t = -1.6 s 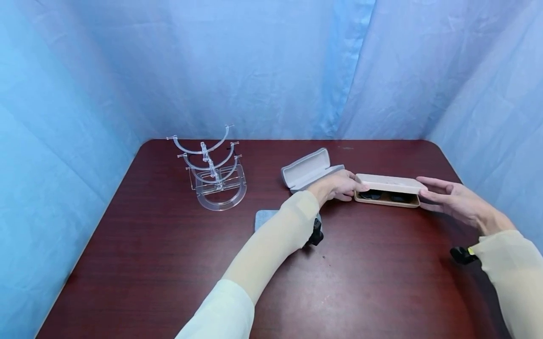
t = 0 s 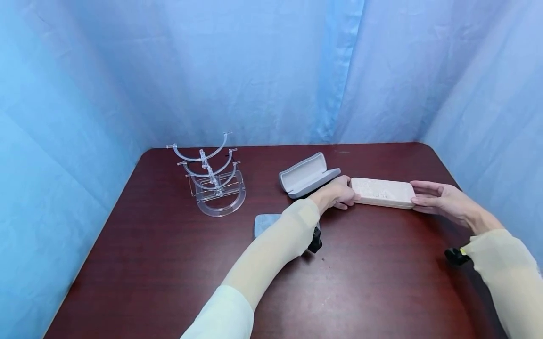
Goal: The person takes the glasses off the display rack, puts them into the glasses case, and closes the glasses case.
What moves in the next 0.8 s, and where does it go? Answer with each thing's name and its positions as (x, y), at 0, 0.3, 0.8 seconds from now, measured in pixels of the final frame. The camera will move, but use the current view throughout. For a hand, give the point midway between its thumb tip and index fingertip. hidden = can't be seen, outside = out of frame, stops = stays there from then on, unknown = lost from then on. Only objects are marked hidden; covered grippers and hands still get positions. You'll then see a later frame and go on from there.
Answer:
left hand: (361, 192) (361, 190) (356, 182)
right hand: (416, 191) (417, 192) (412, 180)

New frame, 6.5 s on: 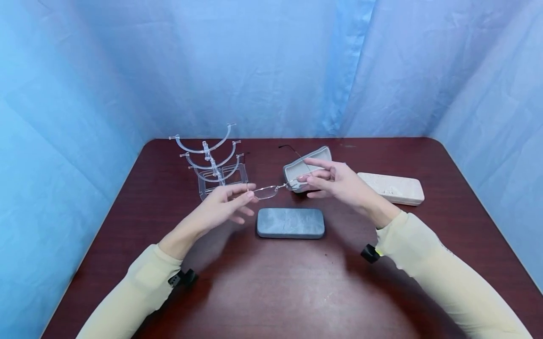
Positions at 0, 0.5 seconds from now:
thin metal-framed glasses: (281, 187) (293, 170)
left hand: (260, 191) (275, 165)
right hand: (308, 169) (330, 159)

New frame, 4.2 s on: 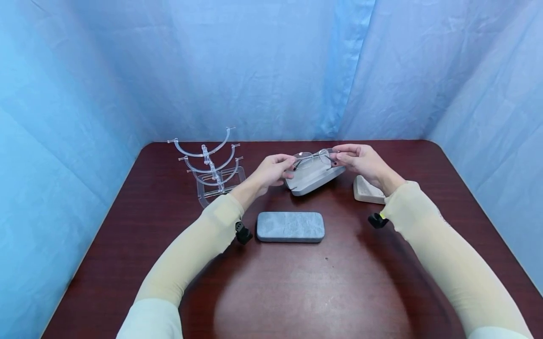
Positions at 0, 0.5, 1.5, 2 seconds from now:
grey glasses case with pale lining: (313, 174) (310, 175) (306, 182) (306, 186)
thin metal-framed glasses: (314, 158) (311, 168) (306, 187) (305, 193)
left hand: (300, 160) (297, 164) (292, 179) (286, 189)
right hand: (338, 152) (335, 164) (332, 184) (334, 183)

